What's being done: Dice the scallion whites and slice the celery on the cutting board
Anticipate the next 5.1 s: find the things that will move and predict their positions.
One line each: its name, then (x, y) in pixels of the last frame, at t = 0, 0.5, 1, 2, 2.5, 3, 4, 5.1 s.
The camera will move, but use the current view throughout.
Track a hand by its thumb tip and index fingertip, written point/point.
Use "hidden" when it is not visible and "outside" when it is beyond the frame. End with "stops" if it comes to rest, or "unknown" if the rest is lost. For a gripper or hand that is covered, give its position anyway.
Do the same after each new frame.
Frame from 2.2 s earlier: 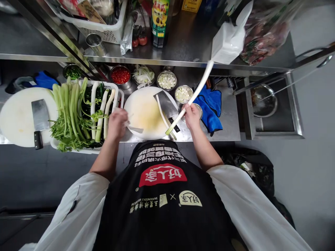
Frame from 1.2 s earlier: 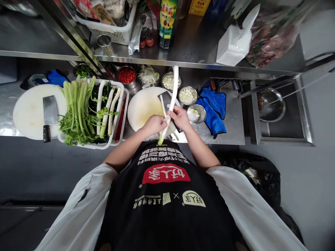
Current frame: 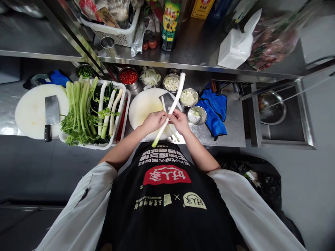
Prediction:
long white scallion stalk: (172, 110) (172, 110) (169, 105) (164, 119) (164, 120) (161, 121) (170, 112) (191, 104)
left hand: (165, 118)/(166, 118) (162, 110)/(162, 114) (167, 106)/(164, 110) (162, 114)/(160, 116) (157, 112)/(157, 115) (151, 109)/(149, 111) (154, 107)/(151, 111) (148, 115)/(145, 115)
right hand: (167, 114)/(167, 111) (168, 114)/(166, 111) (167, 110)/(165, 107) (163, 123)/(164, 125) (163, 125)/(161, 120) (162, 127)/(160, 125) (169, 114)/(169, 118) (192, 99)/(191, 103)

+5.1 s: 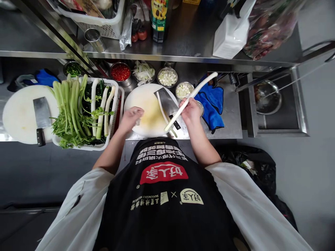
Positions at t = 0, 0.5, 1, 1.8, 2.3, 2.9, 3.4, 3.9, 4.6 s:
long white scallion stalk: (188, 100) (173, 105) (174, 107) (164, 116) (166, 118) (163, 117) (160, 119) (159, 121) (159, 122)
thin translucent scallion peel: hidden hidden hidden (151, 117) (122, 101) (138, 115) (142, 116) (142, 117) (141, 119)
left hand: (145, 113)/(141, 113) (163, 131)/(159, 133) (161, 125)/(159, 128) (146, 113)/(145, 116) (106, 86)/(106, 94) (134, 101)/(133, 102) (147, 108)/(145, 110) unknown
right hand: (190, 94)/(188, 98) (171, 99)/(173, 103) (173, 97)/(173, 101) (164, 124)/(164, 117) (176, 128)/(177, 130) (180, 132)/(177, 133) (172, 132)/(170, 127) (166, 130)/(163, 125) (165, 130)/(162, 126)

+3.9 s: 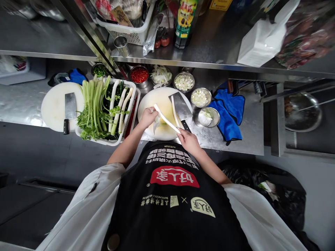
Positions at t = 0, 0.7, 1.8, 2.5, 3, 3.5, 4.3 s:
long white scallion stalk: (172, 125) (172, 126) (172, 128) (173, 129) (176, 131) (176, 130) (174, 122)
right hand: (178, 134)/(175, 129) (177, 135)/(174, 130) (177, 135)/(174, 137) (177, 135)/(173, 137) (178, 135)/(174, 138) (179, 135)/(175, 139) (177, 132)/(178, 128)

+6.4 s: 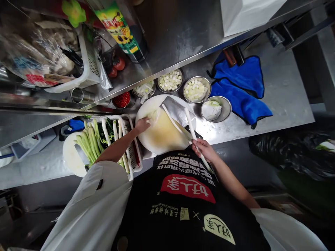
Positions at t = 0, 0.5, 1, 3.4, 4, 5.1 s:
long white scallion stalk: (195, 138) (195, 133) (180, 122) (144, 139) (144, 139) (167, 133)
slender white scallion stalk: (174, 123) (174, 123) (174, 123) (174, 123) (174, 123) (165, 132)
white scallion stalk with pale green end: hidden hidden hidden (103, 149) (181, 130) (170, 127)
thin translucent scallion peel: (153, 116) (151, 105) (148, 90) hidden hidden hidden
bunch of celery stalks: (91, 145) (91, 145) (91, 145) (102, 154) (99, 151) (99, 151)
right hand: (192, 140)/(191, 145) (193, 139)/(195, 145) (186, 133)/(186, 128) (87, 148)/(98, 142) (176, 135)/(178, 134) (198, 135)/(198, 129)

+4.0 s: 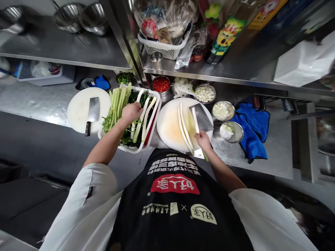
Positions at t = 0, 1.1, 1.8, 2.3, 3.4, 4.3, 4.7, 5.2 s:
long white scallion stalk: (185, 127) (184, 127) (181, 127) (179, 129) (178, 128) (178, 135) stops
slender white scallion stalk: (181, 128) (179, 128) (177, 125) (174, 123) (174, 128) (177, 134) stops
white scallion stalk with pale green end: (198, 131) (186, 127) (183, 129) (180, 131) (179, 131) (179, 137) stops
left hand: (141, 110)/(139, 108) (188, 127)/(180, 115) (180, 131)/(182, 122) (175, 124)/(179, 117) (165, 127)/(166, 123) (191, 128)/(194, 127) (191, 128)/(194, 126) (192, 126)/(193, 122)
right hand: (194, 132)/(194, 133) (208, 143)/(209, 138) (216, 147)/(220, 140) (214, 142)/(216, 139) (213, 140)/(213, 135) (213, 145)/(211, 140) (210, 143)/(209, 143) (214, 144)/(212, 142)

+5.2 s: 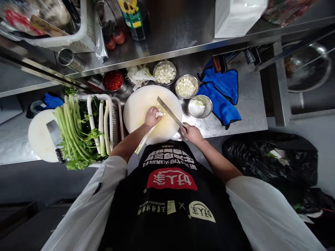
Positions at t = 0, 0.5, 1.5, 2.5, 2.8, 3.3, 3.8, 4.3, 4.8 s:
long white scallion stalk: (148, 132) (146, 131) (147, 129) (149, 125) (150, 125) (150, 124) (150, 124) (149, 125) (146, 127)
slender white scallion stalk: (146, 132) (143, 130) (144, 128) (147, 123) (148, 123) (149, 122) (148, 122) (147, 123) (145, 125)
white scallion stalk with pale green end: (150, 134) (149, 133) (150, 132) (151, 127) (152, 127) (152, 126) (152, 126) (150, 127) (148, 128)
black-handled cleaver: (170, 112) (177, 110) (176, 109) (168, 115) (168, 116) (164, 117) (161, 112) (160, 114) (162, 119)
left hand: (160, 116)/(159, 111) (168, 114)/(165, 106) (139, 81)/(136, 79) (158, 119)/(161, 116) (159, 119)/(162, 117) (159, 118)/(162, 116) (159, 118)/(161, 118) (159, 118)/(160, 119) (156, 119)/(158, 120)
right hand: (182, 128)/(182, 125) (183, 128)/(184, 127) (183, 127)/(184, 126) (179, 131)/(179, 129) (178, 132)/(179, 130) (177, 134)/(177, 130) (172, 128)/(174, 128) (172, 129)/(173, 129) (176, 134)/(177, 133)

